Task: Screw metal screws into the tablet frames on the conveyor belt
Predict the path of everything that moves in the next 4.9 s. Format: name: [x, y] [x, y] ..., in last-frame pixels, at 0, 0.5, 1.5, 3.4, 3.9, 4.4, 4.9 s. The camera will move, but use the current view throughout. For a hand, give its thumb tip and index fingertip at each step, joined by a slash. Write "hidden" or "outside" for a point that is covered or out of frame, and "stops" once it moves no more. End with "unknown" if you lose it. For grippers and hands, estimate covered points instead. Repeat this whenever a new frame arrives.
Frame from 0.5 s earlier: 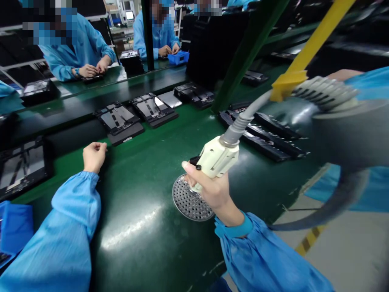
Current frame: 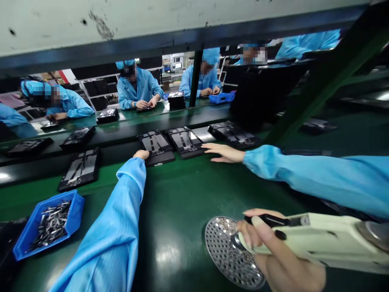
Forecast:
cream electric screwdriver: [287, 223] [316, 240] [190, 276] hidden [297, 231] [276, 224] [274, 219]
black tablet frame with silver panels: [163, 154] [146, 157] [154, 264] stops

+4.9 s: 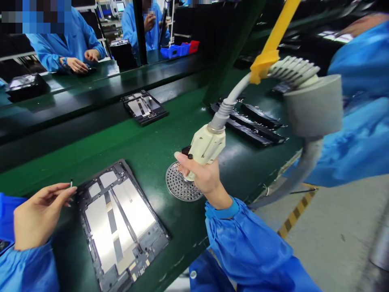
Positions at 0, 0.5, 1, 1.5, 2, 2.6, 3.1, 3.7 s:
cream electric screwdriver: [205, 147] [183, 161] [147, 184] [41, 157] [45, 166] [44, 166] [46, 170] hidden
small thin metal bracket: [72, 183] [78, 190] [89, 194] [91, 192] [89, 195] [90, 195] [88, 195] hidden
left hand: [70, 187]/[67, 187] [76, 191]/[75, 193] [86, 198]/[93, 196] [89, 195]/[91, 195] [91, 196]/[85, 199] [91, 196]/[87, 199] [89, 197]/[86, 200] [112, 232]/[105, 236]

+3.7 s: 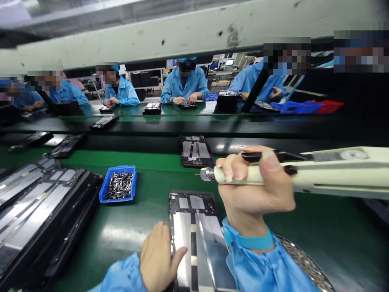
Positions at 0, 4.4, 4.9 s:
cream electric screwdriver: [310, 172] [256, 242] [260, 258]
black tablet frame with silver panels: [199, 243] [94, 147] [94, 147]
small thin metal bracket: hidden [200, 212] [214, 223]
left hand: [181, 241]/[170, 238] [195, 212]/[196, 212] [207, 220]/[209, 224]
right hand: [261, 149]/[248, 157] [207, 232]/[206, 234] [208, 242]/[213, 251]

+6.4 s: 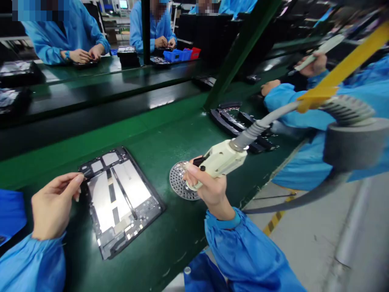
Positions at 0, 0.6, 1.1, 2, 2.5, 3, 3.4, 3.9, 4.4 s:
cream electric screwdriver: [219, 161] [174, 167] [49, 139] [45, 148] [100, 155] [144, 161] [163, 144] stops
round perforated metal screw tray: [186, 180] [186, 180] [186, 180] [186, 180] [186, 180] [186, 180] [186, 180] [178, 205] [136, 225]
black tablet frame with silver panels: [120, 200] [120, 200] [120, 200] [120, 200] [120, 200] [61, 137] outside stops
small thin metal bracket: [85, 173] [91, 170] [97, 167] hidden hidden hidden hidden hidden hidden
left hand: [86, 173]/[83, 174] [90, 169]/[89, 171] [92, 169]/[97, 170] [94, 170]/[99, 170] unknown
right hand: [186, 164]/[194, 176] [140, 169]/[144, 170] [32, 147]/[57, 153] [29, 153]/[61, 159] unknown

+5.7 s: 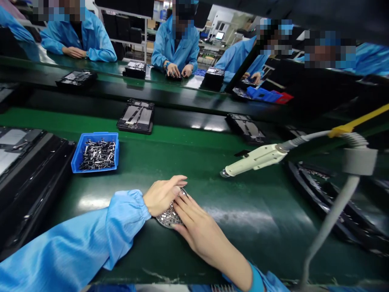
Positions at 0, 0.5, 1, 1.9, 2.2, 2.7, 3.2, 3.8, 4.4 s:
round perforated metal screw tray: [171, 209] [177, 206] [180, 204] [165, 212] [161, 216] [168, 216] [178, 214] [179, 210] [186, 200]
left hand: [178, 188]/[187, 179] [176, 188]/[186, 180] [178, 188]/[186, 181] [172, 184]/[181, 179] [186, 201]/[185, 188] [174, 192]/[180, 178] [176, 200]/[180, 179] [173, 190]/[180, 179] [166, 186]/[181, 172]
right hand: [170, 225]/[167, 204] [164, 241]/[162, 207] [157, 247]/[157, 208] [157, 232]/[162, 189] [161, 222]/[160, 200] [155, 219]/[157, 187] [169, 226]/[177, 184] [171, 225]/[180, 182] [175, 225]/[187, 180]

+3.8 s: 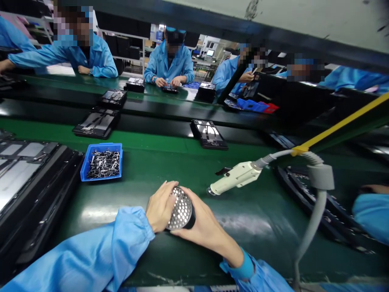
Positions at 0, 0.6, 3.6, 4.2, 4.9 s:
cream electric screwdriver: [236, 178] [236, 178] [236, 178] [247, 158] [281, 178]
round perforated metal screw tray: [179, 209] [180, 202] hidden [245, 200] [245, 200]
black tablet frame with silver panels: [208, 134] [208, 134] [160, 176] [171, 173] [185, 182]
left hand: [173, 194]/[179, 184] [167, 190]/[180, 177] [151, 210]/[141, 181] [155, 201]/[162, 186] unknown

